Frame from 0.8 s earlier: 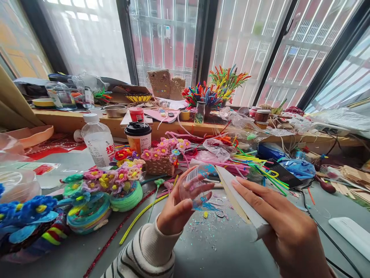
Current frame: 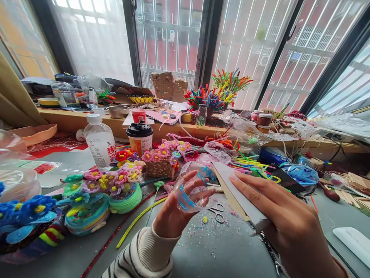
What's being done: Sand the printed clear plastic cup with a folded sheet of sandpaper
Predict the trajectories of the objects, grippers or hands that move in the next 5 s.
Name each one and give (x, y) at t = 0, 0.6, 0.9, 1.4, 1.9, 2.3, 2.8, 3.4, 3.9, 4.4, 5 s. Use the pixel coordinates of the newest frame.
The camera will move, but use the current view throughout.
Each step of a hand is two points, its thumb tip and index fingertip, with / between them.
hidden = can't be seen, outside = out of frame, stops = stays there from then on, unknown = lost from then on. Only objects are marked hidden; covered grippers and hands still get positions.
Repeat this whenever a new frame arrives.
clear plastic cup with blue print: (195, 188) (196, 188) (191, 183) (194, 183) (195, 186) (188, 177) (190, 183) (183, 188) (182, 189) (188, 193) (188, 188)
folded gray sandpaper sheet: (238, 196) (242, 211) (243, 204) (237, 194) (230, 198) (240, 185) (236, 186) (215, 197) (225, 207) (236, 215) (232, 212)
left hand: (175, 191)/(195, 173) (180, 194)/(195, 175) (173, 190)/(188, 170) (181, 195)/(189, 170) (182, 194)/(192, 172) (168, 179)/(185, 165) (174, 188)/(197, 179) (166, 184)/(187, 174) (169, 181)/(189, 187) (178, 180)/(198, 191) (178, 176)/(192, 179)
right hand: (260, 202)/(237, 180) (264, 215)/(235, 191) (259, 209)/(235, 186) (250, 201)/(230, 179) (248, 201)/(227, 183) (252, 192)/(234, 175) (244, 191)/(232, 174) (221, 200)/(209, 186) (233, 213)/(218, 199) (243, 229)/(225, 209) (238, 224)/(223, 204)

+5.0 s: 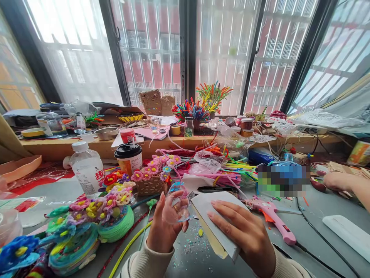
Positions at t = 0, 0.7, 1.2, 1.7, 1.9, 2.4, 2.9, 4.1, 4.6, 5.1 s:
clear plastic cup with blue print: (178, 204) (181, 207) (181, 207) (179, 210) (179, 209) (180, 211) (181, 212) (179, 213) (178, 214) (181, 212)
folded gray sandpaper sheet: (220, 221) (220, 219) (224, 218) (222, 226) (221, 224) (236, 210) (222, 228) (218, 236) (216, 239) (216, 239)
left hand: (167, 193)/(183, 193) (173, 191)/(187, 198) (173, 191)/(187, 198) (172, 192)/(186, 200) (173, 192)/(186, 200) (170, 193)/(185, 201) (169, 194)/(187, 203) stops
right hand: (226, 232)/(211, 214) (225, 238)/(209, 220) (228, 240)/(211, 222) (227, 246)/(207, 226) (227, 245)/(207, 226) (242, 229)/(221, 210) (231, 250)/(210, 231) (229, 249)/(210, 233) (230, 252)/(209, 236) (228, 252)/(208, 235)

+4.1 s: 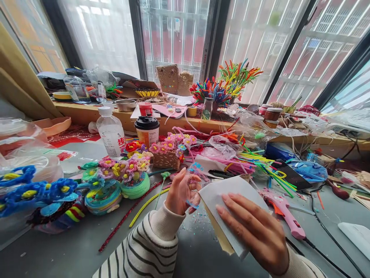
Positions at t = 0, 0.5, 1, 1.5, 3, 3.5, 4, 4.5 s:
clear plastic cup with blue print: (194, 186) (194, 187) (196, 186) (196, 188) (195, 187) (196, 186) (203, 177) (201, 179)
folded gray sandpaper sheet: (232, 212) (230, 214) (230, 214) (229, 217) (229, 208) (244, 197) (267, 183) (225, 186)
left hand: (186, 167)/(201, 181) (187, 167)/(202, 181) (187, 166)/(202, 181) (187, 166)/(203, 182) (188, 167)/(202, 183) (187, 168)/(202, 178) (196, 189)/(199, 164) (190, 184)/(194, 167)
right hand: (243, 225)/(224, 208) (244, 228)/(224, 210) (241, 228)/(223, 210) (239, 227)/(221, 211) (239, 227)/(220, 209) (260, 212)/(240, 192) (277, 192)/(264, 171) (235, 190)/(219, 174)

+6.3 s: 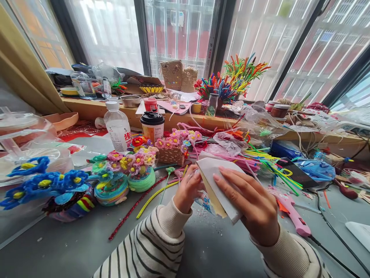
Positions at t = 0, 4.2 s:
folded gray sandpaper sheet: (223, 187) (291, 165)
right hand: (231, 194)/(219, 179) (290, 161)/(298, 146)

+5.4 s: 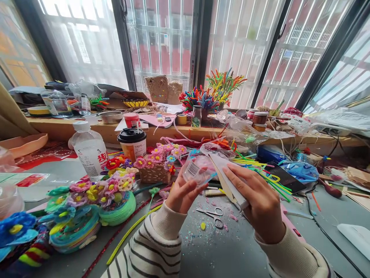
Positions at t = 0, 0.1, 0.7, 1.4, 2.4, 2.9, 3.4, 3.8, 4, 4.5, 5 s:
clear plastic cup with blue print: (198, 171) (193, 170) (193, 170) (189, 172) (188, 182) (204, 176) (206, 177) (205, 180) (203, 180) (208, 183) (209, 180)
folded gray sandpaper sheet: (228, 180) (228, 188) (244, 177) (226, 188) (226, 188) (243, 177) (239, 181) (232, 186) (231, 190) (232, 181) (239, 179)
left hand: (196, 181)/(188, 158) (195, 180)/(188, 158) (172, 170)/(203, 172) (175, 166)/(199, 172) (181, 168)/(200, 183) (189, 180)/(196, 161) (200, 190)/(197, 164) (203, 195)/(200, 166) (203, 195)/(201, 166) (206, 200)/(204, 167) (207, 195)/(200, 164)
right hand: (236, 190)/(224, 174) (236, 191)/(223, 174) (250, 185)/(239, 167) (232, 196)/(218, 181) (232, 202)/(217, 186) (250, 185)/(237, 167) (244, 187)/(233, 168) (237, 194)/(227, 173) (235, 197)/(224, 178) (237, 193)/(226, 175) (242, 187)/(233, 168)

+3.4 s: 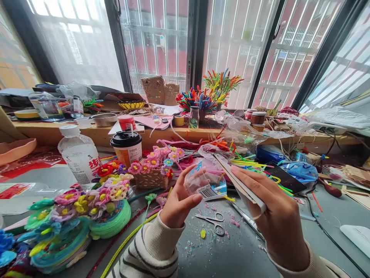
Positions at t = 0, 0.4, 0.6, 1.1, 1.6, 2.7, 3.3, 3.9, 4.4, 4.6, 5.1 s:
clear plastic cup with blue print: (205, 181) (204, 184) (202, 185) (207, 187) (209, 184) (194, 175) (192, 174) (191, 175) (192, 179) stops
folded gray sandpaper sheet: (240, 185) (234, 192) (232, 195) (234, 186) (241, 183) (230, 192) (229, 194) (236, 189) (238, 191) stops
left hand: (199, 196)/(195, 167) (203, 201)/(199, 169) (203, 201)/(200, 169) (206, 206)/(203, 170) (206, 201)/(199, 167) (205, 191)/(183, 170) (203, 188)/(179, 168) (200, 180)/(188, 173) (201, 185)/(189, 172) (199, 185)/(193, 171) (203, 187)/(189, 172)
right hand: (246, 191)/(234, 172) (239, 200)/(229, 178) (238, 204)/(225, 182) (239, 199)/(227, 179) (244, 191)/(235, 171) (241, 202)/(225, 179) (239, 205)/(223, 181) (249, 198)/(230, 177) (254, 197)/(232, 176) (254, 196)/(233, 175) (251, 198)/(229, 177)

